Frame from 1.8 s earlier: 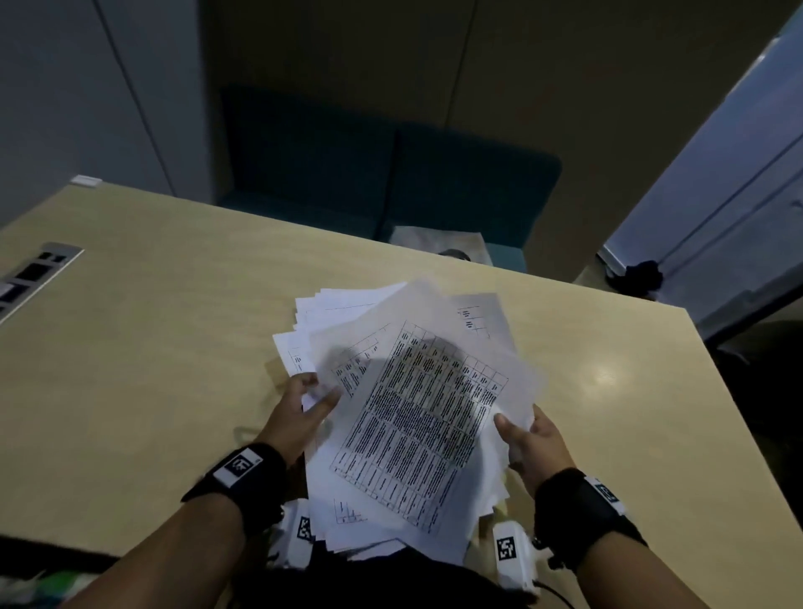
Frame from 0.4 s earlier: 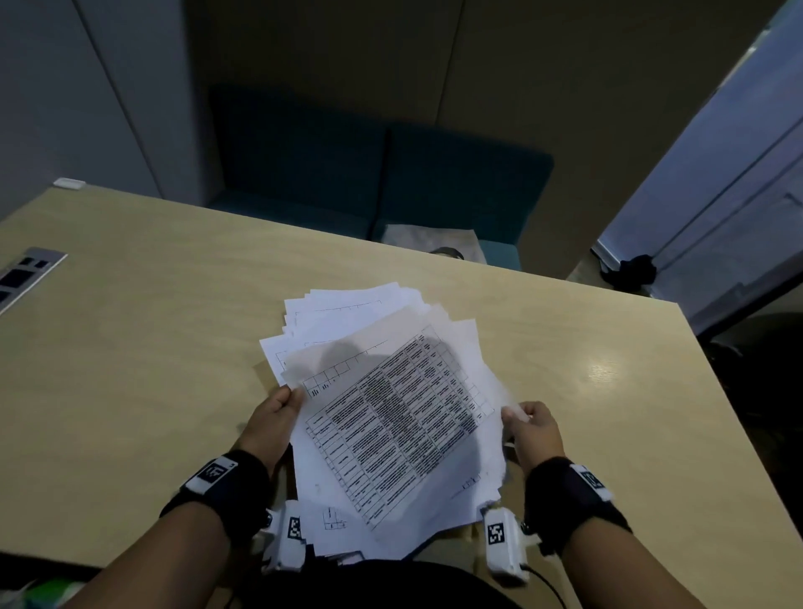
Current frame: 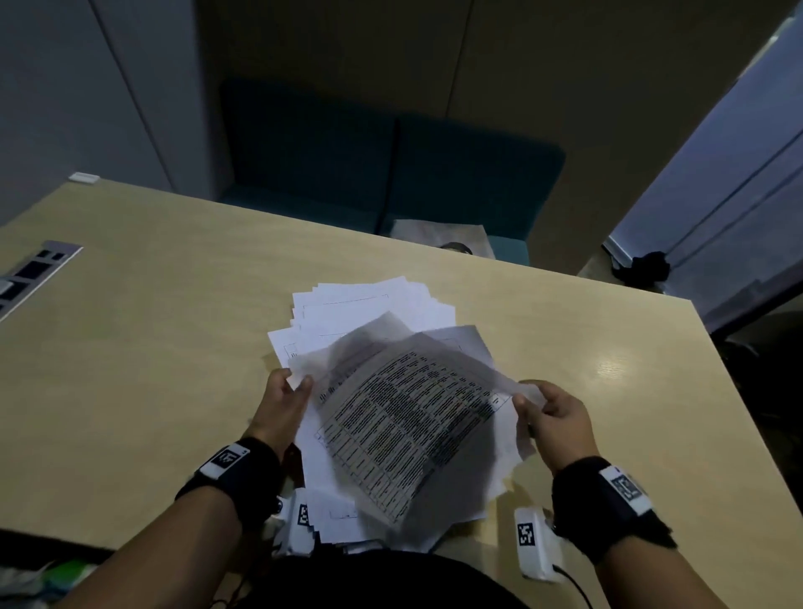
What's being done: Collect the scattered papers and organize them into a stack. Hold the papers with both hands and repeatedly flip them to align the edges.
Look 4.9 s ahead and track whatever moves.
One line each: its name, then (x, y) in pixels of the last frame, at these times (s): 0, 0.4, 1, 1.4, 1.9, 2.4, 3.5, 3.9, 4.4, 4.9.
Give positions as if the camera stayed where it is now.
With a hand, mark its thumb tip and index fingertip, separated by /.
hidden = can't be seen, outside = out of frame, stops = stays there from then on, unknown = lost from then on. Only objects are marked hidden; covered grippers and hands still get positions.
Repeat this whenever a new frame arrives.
stack of printed papers: (370, 408) (367, 416) (366, 422) (380, 417) (393, 398) (476, 223) (273, 289) (249, 332) (328, 378) (395, 413)
small bunch of printed sheets: (408, 424) (480, 382) (456, 363) (378, 374) hidden hidden hidden hidden hidden hidden
printed sheet with table: hidden hidden hidden hidden hidden (409, 425) (404, 415) (401, 412) (511, 231) (395, 419)
left hand: (308, 373)/(302, 371) (295, 371)/(296, 383) (320, 374)/(309, 371) (304, 348)/(298, 345) (359, 396)/(342, 361) (379, 305)/(382, 282) (241, 318)/(224, 308) (222, 359)/(204, 348) (288, 383)/(278, 364) (357, 365)/(333, 355)
right hand: (519, 397)/(509, 392) (602, 345)/(594, 347) (534, 264)/(525, 261) (401, 283)/(402, 271) (433, 404)/(462, 387) (505, 313)/(527, 341) (442, 392)/(485, 394) (419, 418)/(469, 397) (546, 286)/(553, 270) (449, 418)/(458, 428)

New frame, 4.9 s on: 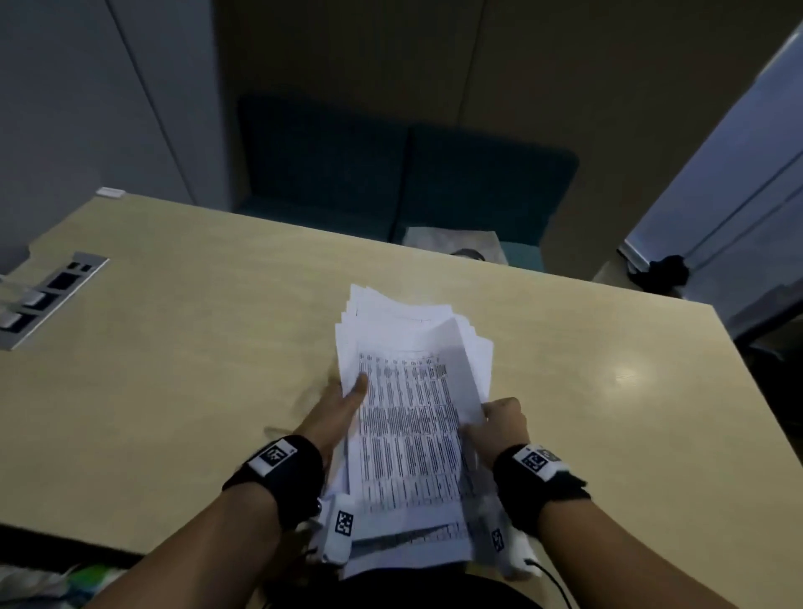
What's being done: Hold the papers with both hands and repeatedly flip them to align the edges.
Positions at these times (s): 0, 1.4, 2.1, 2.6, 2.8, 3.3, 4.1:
stack of printed papers: (410, 421) (463, 319) (471, 260) (466, 314) (463, 321) (482, 259) (465, 318)
left hand: (373, 372)/(349, 363) (412, 326)/(382, 269) (388, 266)/(377, 231) (413, 306)/(393, 268) (415, 306)/(386, 262) (398, 270)/(396, 234) (412, 312)/(399, 275)
right hand: (465, 427)/(474, 437) (525, 323)/(577, 291) (550, 300)/(565, 274) (542, 306)/(592, 288) (542, 306)/(594, 287) (540, 306)/(558, 282) (528, 328)/(579, 297)

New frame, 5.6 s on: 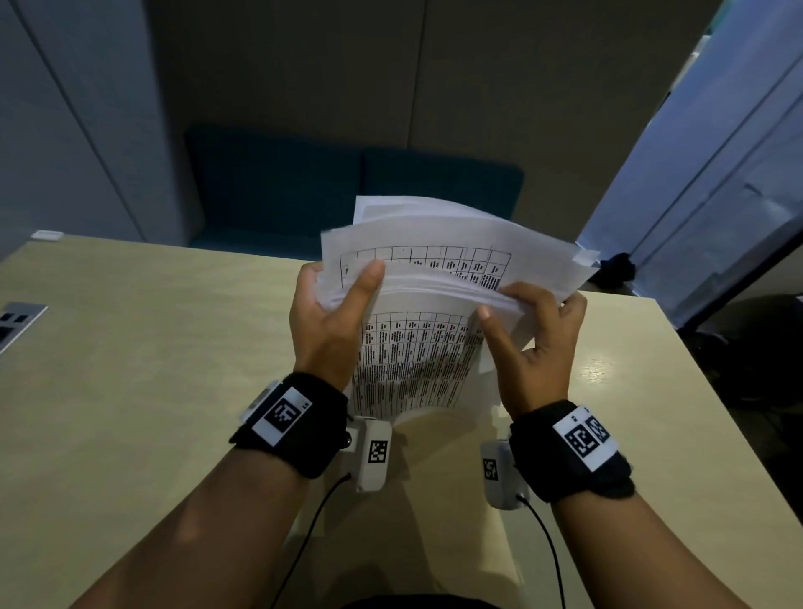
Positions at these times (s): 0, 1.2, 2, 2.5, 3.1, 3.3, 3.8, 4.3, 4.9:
stack of printed papers: (429, 314) (422, 311) (428, 322) (437, 289) (436, 333) (435, 328) (477, 312) (531, 337) (574, 390)
left hand: (373, 265)/(352, 259) (354, 269)/(336, 260) (396, 320)/(368, 279) (381, 286)/(364, 251) (383, 341)/(373, 332) (377, 331)/(378, 327) (422, 331)/(405, 314) (484, 339)/(443, 317) (520, 393)/(466, 349)
right hand: (486, 308)/(504, 290) (499, 294)/(542, 250) (546, 282)/(540, 264) (484, 328)/(497, 311) (486, 368)/(483, 348) (477, 368)/(485, 342) (533, 338)/(544, 317) (607, 333)/(626, 309) (677, 336)/(781, 282)

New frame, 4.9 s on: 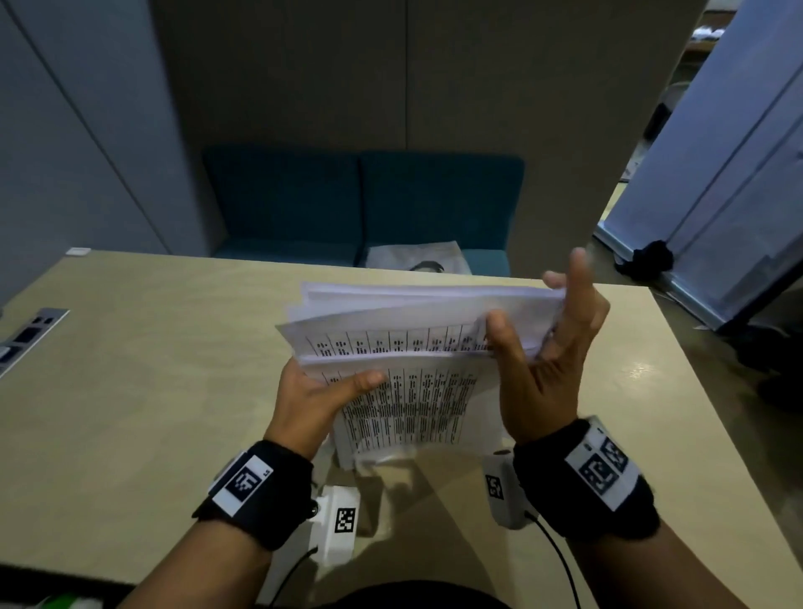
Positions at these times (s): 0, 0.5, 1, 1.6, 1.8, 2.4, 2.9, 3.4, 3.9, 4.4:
stack of printed papers: (417, 370) (412, 368) (411, 367) (423, 336) (418, 351) (421, 299) (422, 325) (416, 330) (418, 339) (414, 342)
left hand: (380, 375)/(358, 336) (380, 379)/(367, 338) (378, 382)/(366, 354) (364, 349)/(355, 320) (369, 366)/(346, 337) (350, 337)/(356, 320) (365, 356)/(353, 324) (375, 338)/(352, 306) (380, 350)/(354, 312) (390, 354)/(362, 319)
right hand: (496, 314)/(577, 254) (485, 324)/(497, 296) (493, 330)/(558, 287) (480, 353)/(488, 340) (483, 368)/(490, 349) (476, 351)/(479, 337) (479, 344)/(502, 328) (486, 323)/(560, 274) (489, 298)/(504, 257) (468, 323)/(467, 301)

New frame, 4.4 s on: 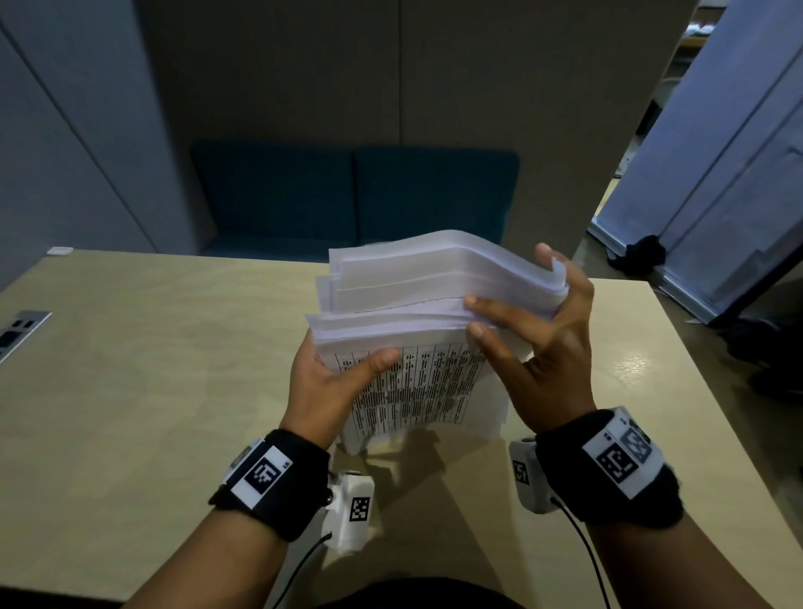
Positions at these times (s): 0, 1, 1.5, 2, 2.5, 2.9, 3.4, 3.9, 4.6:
stack of printed papers: (420, 342) (420, 343) (420, 347) (419, 348) (419, 352) (418, 361) (410, 339) (429, 348) (422, 349)
left hand: (395, 354)/(364, 318) (392, 356)/(371, 317) (394, 359)/(369, 363) (399, 372)/(380, 352) (399, 372)/(381, 339) (392, 368)/(376, 328) (363, 333)/(348, 324) (387, 332)/(351, 299) (359, 269)/(325, 269)
right hand: (479, 321)/(477, 298) (483, 315)/(519, 257) (509, 303)/(499, 281) (495, 309)/(487, 286) (523, 301)/(535, 262) (502, 308)/(503, 270) (467, 380)/(485, 328) (497, 330)/(514, 311) (480, 353)/(503, 323)

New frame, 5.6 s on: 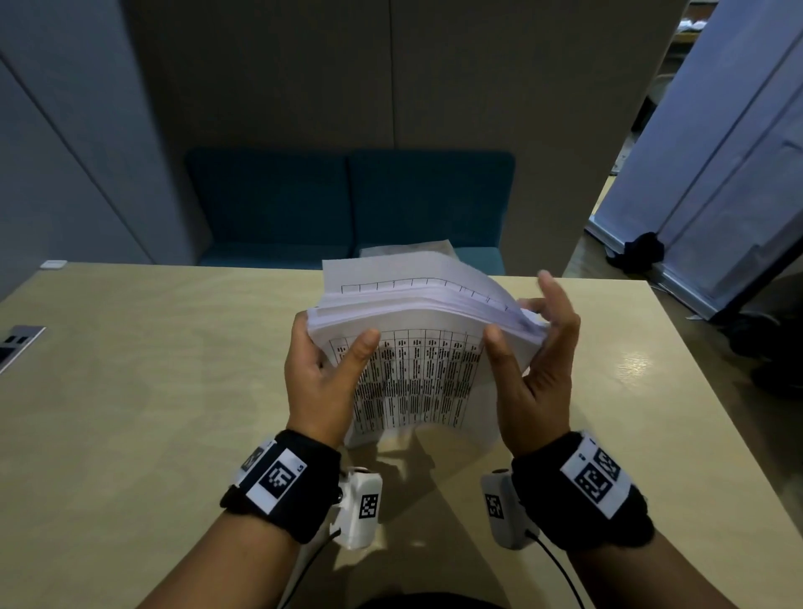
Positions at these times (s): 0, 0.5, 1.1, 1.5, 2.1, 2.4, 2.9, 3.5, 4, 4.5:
stack of printed papers: (420, 358) (419, 362) (420, 369) (419, 368) (425, 368) (413, 368) (421, 369) (423, 356) (413, 369) (393, 324)
left hand: (373, 330)/(341, 305) (351, 313)/(329, 304) (333, 287)/(334, 300) (340, 300)/(341, 316) (363, 314)/(352, 318) (334, 298)/(337, 316) (394, 353)/(370, 320) (382, 331)/(369, 303) (340, 304)/(333, 318) (287, 307)/(288, 290)
right hand: (498, 327)/(551, 277) (484, 330)/(490, 298) (487, 345)/(511, 298) (482, 338)/(503, 294) (487, 334)/(513, 296) (473, 340)/(514, 294) (466, 360)/(479, 335) (485, 338)/(494, 313) (469, 345)/(529, 291) (496, 392)/(489, 377)

